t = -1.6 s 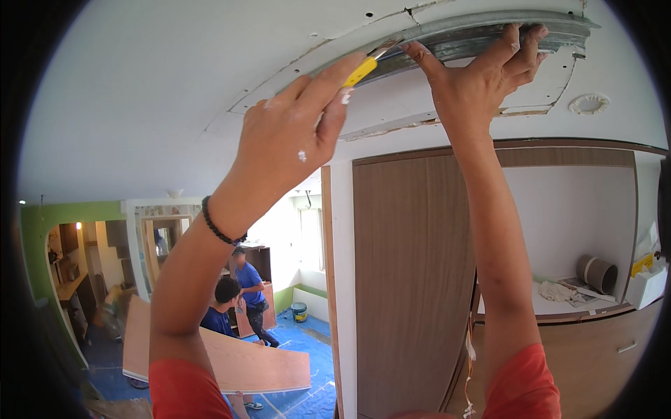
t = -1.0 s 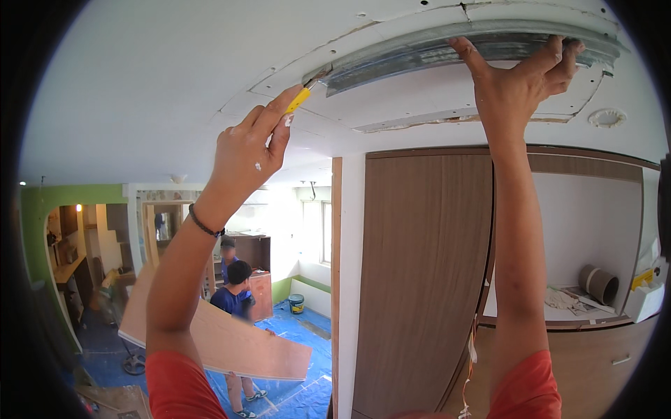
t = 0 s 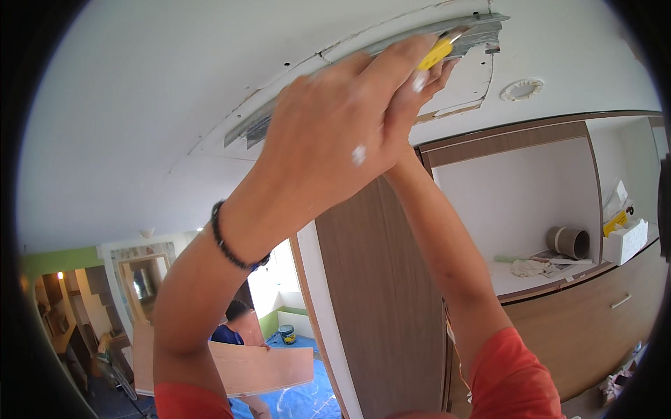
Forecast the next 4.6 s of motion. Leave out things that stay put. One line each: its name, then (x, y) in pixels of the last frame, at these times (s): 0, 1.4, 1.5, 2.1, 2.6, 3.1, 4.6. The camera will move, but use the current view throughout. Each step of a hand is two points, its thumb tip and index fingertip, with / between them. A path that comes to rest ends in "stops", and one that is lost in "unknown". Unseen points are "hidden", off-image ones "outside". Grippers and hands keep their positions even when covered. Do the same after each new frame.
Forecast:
yellow utility knife: (437, 51) hidden hidden (258, 134) (235, 153) (219, 165) (389, 330)
long metal channel: (367, 58) (407, 56) (409, 56) (361, 72) (354, 75) (363, 74) (460, 308)
left hand: (407, 84)/(423, 41) (299, 119)/(303, 96) (295, 120)/(299, 95) (250, 155)/(255, 126) (225, 173)/(229, 147) (214, 186)/(215, 159) (394, 340)/(386, 320)

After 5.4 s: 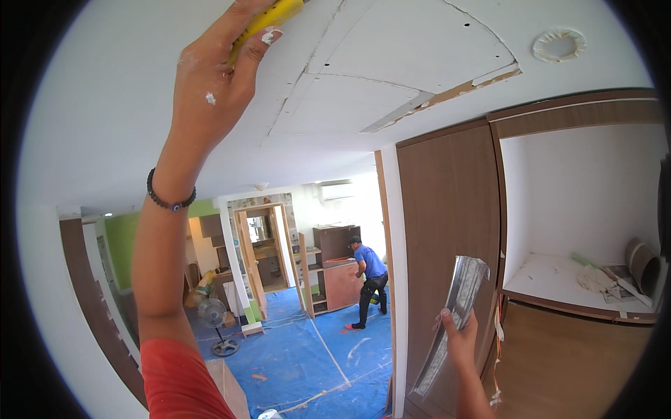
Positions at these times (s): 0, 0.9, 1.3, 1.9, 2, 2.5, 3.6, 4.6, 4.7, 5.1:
yellow utility knife: (273, 16) (287, 5) (280, 5) (347, 401) (368, 418) outside outside outside stops
long metal channel: (451, 323) (454, 312) (456, 314) (410, 395) (439, 410) outside outside stops
left hand: (269, 26)/outside (277, 7)/outside (285, 1)/outside (340, 403)/(338, 398) outside outside outside outside outside outside
right hand: (444, 311)/(448, 309) (451, 301)/(453, 299) (457, 302)/(459, 300) (435, 396)/(444, 386) (448, 406)/(455, 403) outside outside outside outside outside

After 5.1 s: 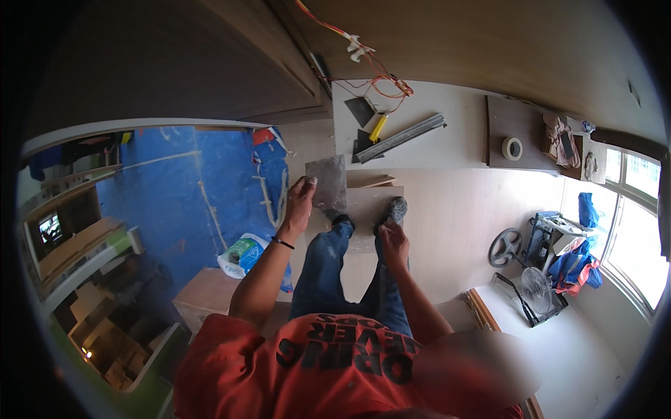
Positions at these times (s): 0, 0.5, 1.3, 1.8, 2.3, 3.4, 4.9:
wide metal putty scraper: (327, 181) (197, 392) hidden hidden hidden hidden hidden
left hand: (315, 180)/(317, 187) (205, 320)/(201, 297) unknown
right hand: (380, 230)/(388, 223) (230, 272)/(231, 258) unknown

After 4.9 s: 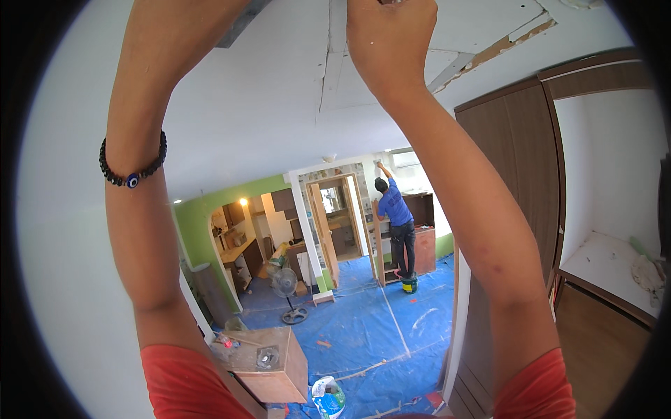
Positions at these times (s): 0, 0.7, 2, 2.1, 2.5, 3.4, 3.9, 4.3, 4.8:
wide metal putty scraper: (243, 21) (239, 18) (264, 13) (266, 15) (257, 18) (239, 27) (260, 48) (262, 41) (264, 32)
white strip of drywall paper: (338, 26) (341, 60) hidden hidden hidden hidden hidden hidden hidden
left hand: outside outside outside outside outside (263, 5)/(262, 10) outside/(278, 1) outside (285, 2)/(278, 8)
right hand: outside (341, 99)/(347, 115) outside/(376, 6) outside/(378, 4) outside outside outside/(357, 3) outside outside

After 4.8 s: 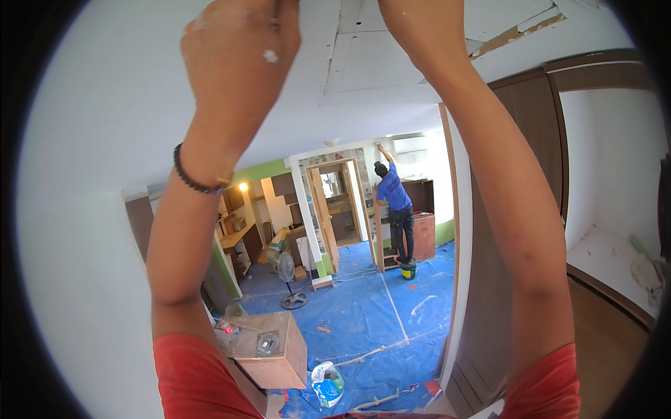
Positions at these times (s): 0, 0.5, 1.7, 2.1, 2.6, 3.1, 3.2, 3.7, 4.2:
wide metal putty scraper: (278, 7) (289, 14) hidden (284, 29) (286, 40) (291, 32) (292, 31) (297, 23) (298, 18)
left hand: outside outside outside outside outside (334, 4)/(334, 4) (318, 2)/(315, 2) outside/(297, 1) outside

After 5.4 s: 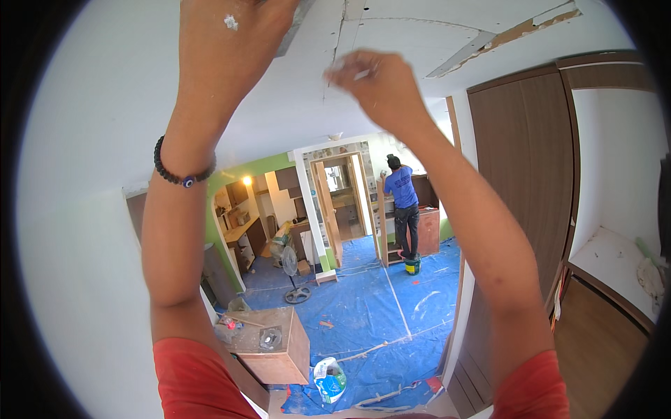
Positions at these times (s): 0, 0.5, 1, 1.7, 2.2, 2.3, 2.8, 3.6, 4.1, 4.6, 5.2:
wide metal putty scraper: (295, 25) (301, 28) (308, 32) (308, 10) (300, 25) (304, 28) (307, 8) (312, 13) (303, 24) (301, 25) outside
right hand: (332, 76)/(344, 71) outside outside outside outside outside outside outside outside outside outside

